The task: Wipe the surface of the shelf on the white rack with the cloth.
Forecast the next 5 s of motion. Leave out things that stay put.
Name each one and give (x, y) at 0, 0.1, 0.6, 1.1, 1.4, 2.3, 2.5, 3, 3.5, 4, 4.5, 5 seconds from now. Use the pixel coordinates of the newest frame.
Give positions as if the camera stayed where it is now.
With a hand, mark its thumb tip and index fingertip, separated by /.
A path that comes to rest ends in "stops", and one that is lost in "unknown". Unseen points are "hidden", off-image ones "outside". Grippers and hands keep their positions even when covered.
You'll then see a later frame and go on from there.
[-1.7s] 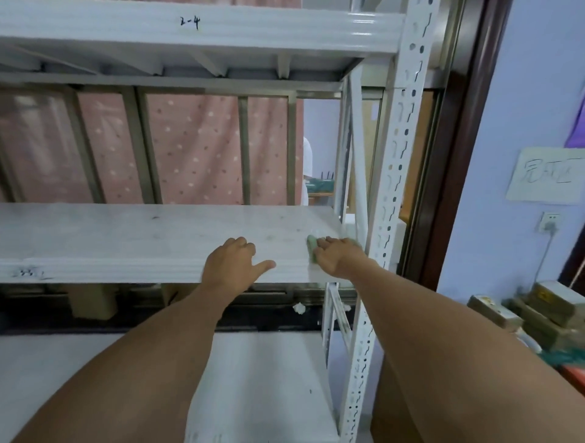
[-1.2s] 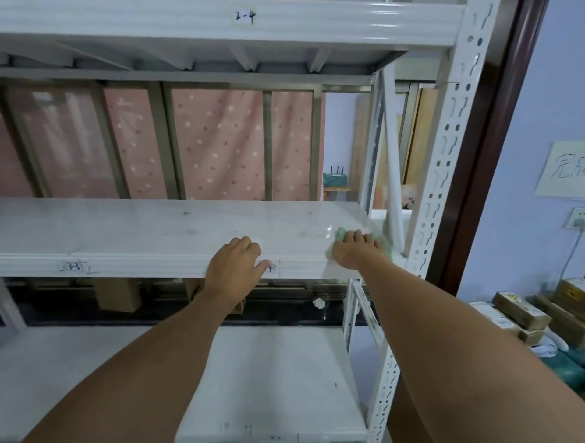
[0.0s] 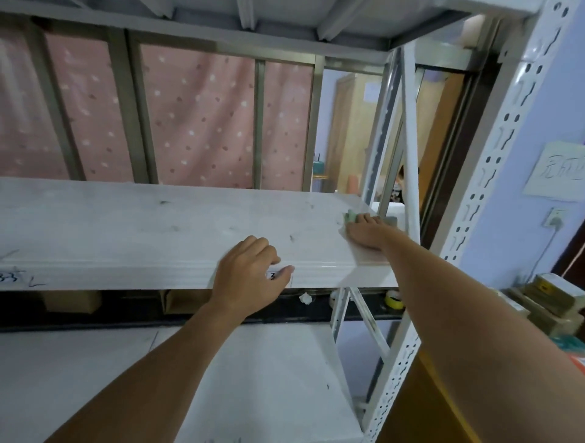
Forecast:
green cloth: (363, 220) (349, 218) (333, 225) (346, 203) (311, 199) (329, 217) (344, 210) (298, 197) (291, 221) (346, 211) (319, 232) (348, 235)
left hand: (287, 262)/(271, 264) (287, 262)/(269, 264) (288, 261)/(271, 265) (287, 261)/(272, 264) (289, 263)/(273, 264) (287, 260)/(271, 265) (286, 257)/(272, 264) (291, 262)/(274, 264) (287, 259)/(272, 263) (286, 263)/(273, 265) (287, 261)/(272, 266) (243, 266)/(242, 261)
right hand: (348, 218)/(361, 214) (333, 212)/(343, 208) (335, 224)/(336, 219) (338, 199)/(347, 199) (304, 193)/(308, 194) (331, 216)/(329, 212) (344, 209)/(349, 214) (297, 195)/(296, 190) (298, 224)/(288, 213) (351, 208)/(352, 210) (322, 238)/(312, 223) (333, 244)/(340, 229)

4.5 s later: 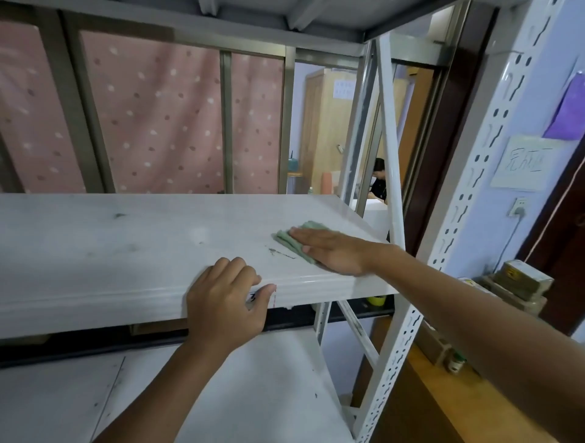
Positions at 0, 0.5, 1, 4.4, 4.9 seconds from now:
green cloth: (301, 240) (332, 242) (253, 243) (128, 199) (114, 211)
left hand: (268, 279)/(252, 285) (217, 290)/(216, 283) (91, 296)/(74, 293) (118, 274)/(100, 306) unknown
right hand: (305, 247)/(293, 231) (318, 253)/(323, 235) (228, 249)/(246, 230) (119, 197)/(127, 202) unknown

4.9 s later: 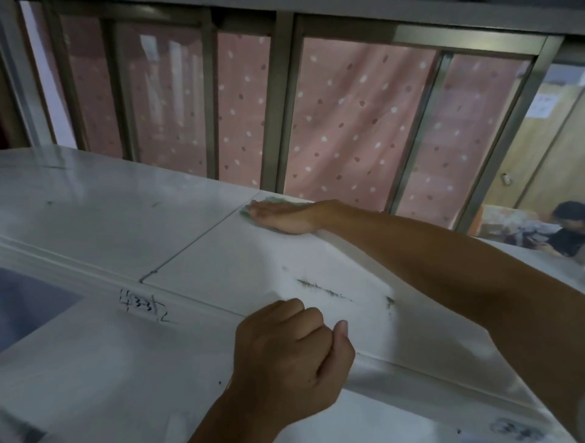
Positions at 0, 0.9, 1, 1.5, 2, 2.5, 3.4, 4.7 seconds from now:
green cloth: (299, 220) (277, 259) (283, 262) (253, 264) (239, 264) (266, 259) (339, 273) (326, 260)

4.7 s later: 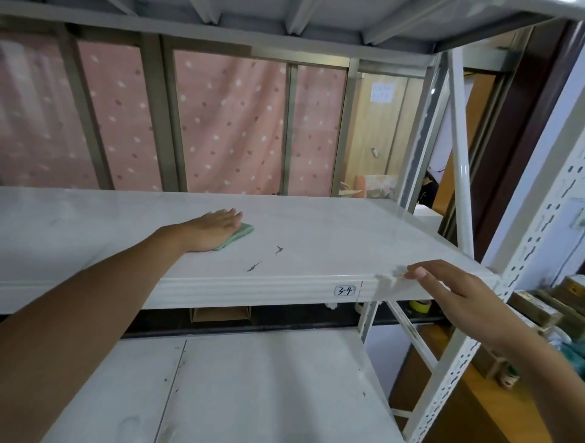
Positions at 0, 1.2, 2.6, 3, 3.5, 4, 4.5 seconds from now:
green cloth: (231, 234) (262, 284) (276, 282) (417, 256) (442, 252) (338, 258) (408, 233)
left hand: (235, 219)/(236, 211) (285, 291)/(285, 253) (265, 273)/(272, 262) (398, 245)/(396, 234) (385, 274)/(375, 283) (343, 274)/(331, 284) (369, 261)/(333, 265)
right hand: (418, 271)/(402, 273) (315, 233)/(308, 241) (294, 267)/(294, 264) (419, 242)/(424, 239) (458, 243)/(459, 239) (351, 247)/(352, 254) (416, 223)/(417, 225)

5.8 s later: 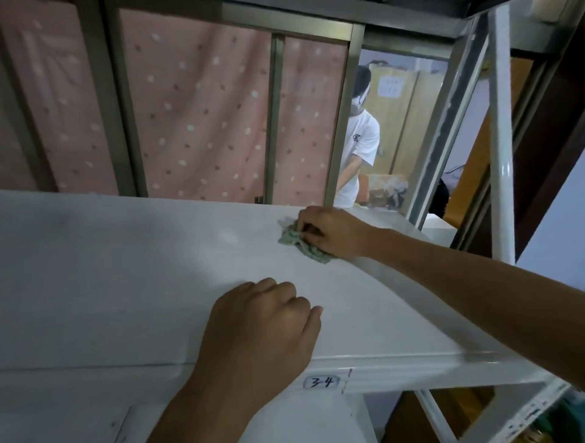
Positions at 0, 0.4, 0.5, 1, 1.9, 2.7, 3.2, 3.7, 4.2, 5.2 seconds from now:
green cloth: (303, 242) (242, 219) (207, 249) (239, 219) (122, 211) outside (104, 319) (199, 290) (193, 387) outside
left hand: (309, 305)/(282, 338) (169, 321)/(144, 360) (163, 329)/(137, 369) (88, 351)/(74, 383) outside outside outside/(10, 342) (141, 355)/(139, 370) (118, 389)/(116, 399) unknown
right hand: (305, 235)/(304, 233) (246, 214)/(249, 214) (217, 238)/(217, 236) (241, 207)/(246, 209) (127, 206)/(132, 202) outside (91, 300)/(113, 292) (197, 270)/(219, 273) (175, 359)/(208, 346) outside

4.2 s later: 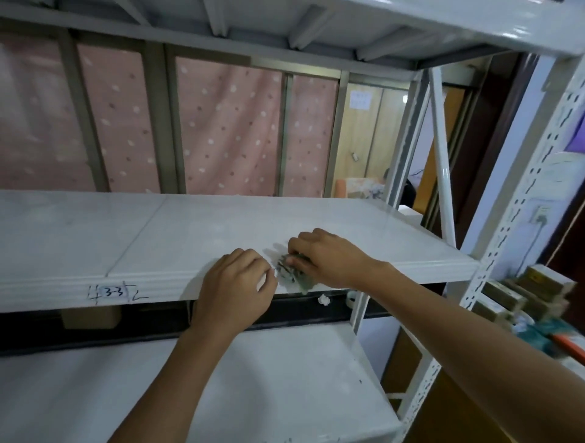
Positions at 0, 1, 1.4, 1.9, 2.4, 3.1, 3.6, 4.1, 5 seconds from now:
green cloth: (295, 272) (168, 284) outside (83, 221) (104, 245) (0, 238) (113, 243) (45, 223) (30, 222)
left hand: (267, 268)/(262, 277) (131, 264)/(146, 260) outside outside outside outside outside outside outside
right hand: (288, 257)/(297, 255) (193, 260)/(171, 263) outside (69, 189)/(91, 214) (107, 229)/(123, 239) (2, 229)/(15, 227) (116, 231)/(128, 230) (36, 208)/(59, 210) (25, 216)/(42, 213)

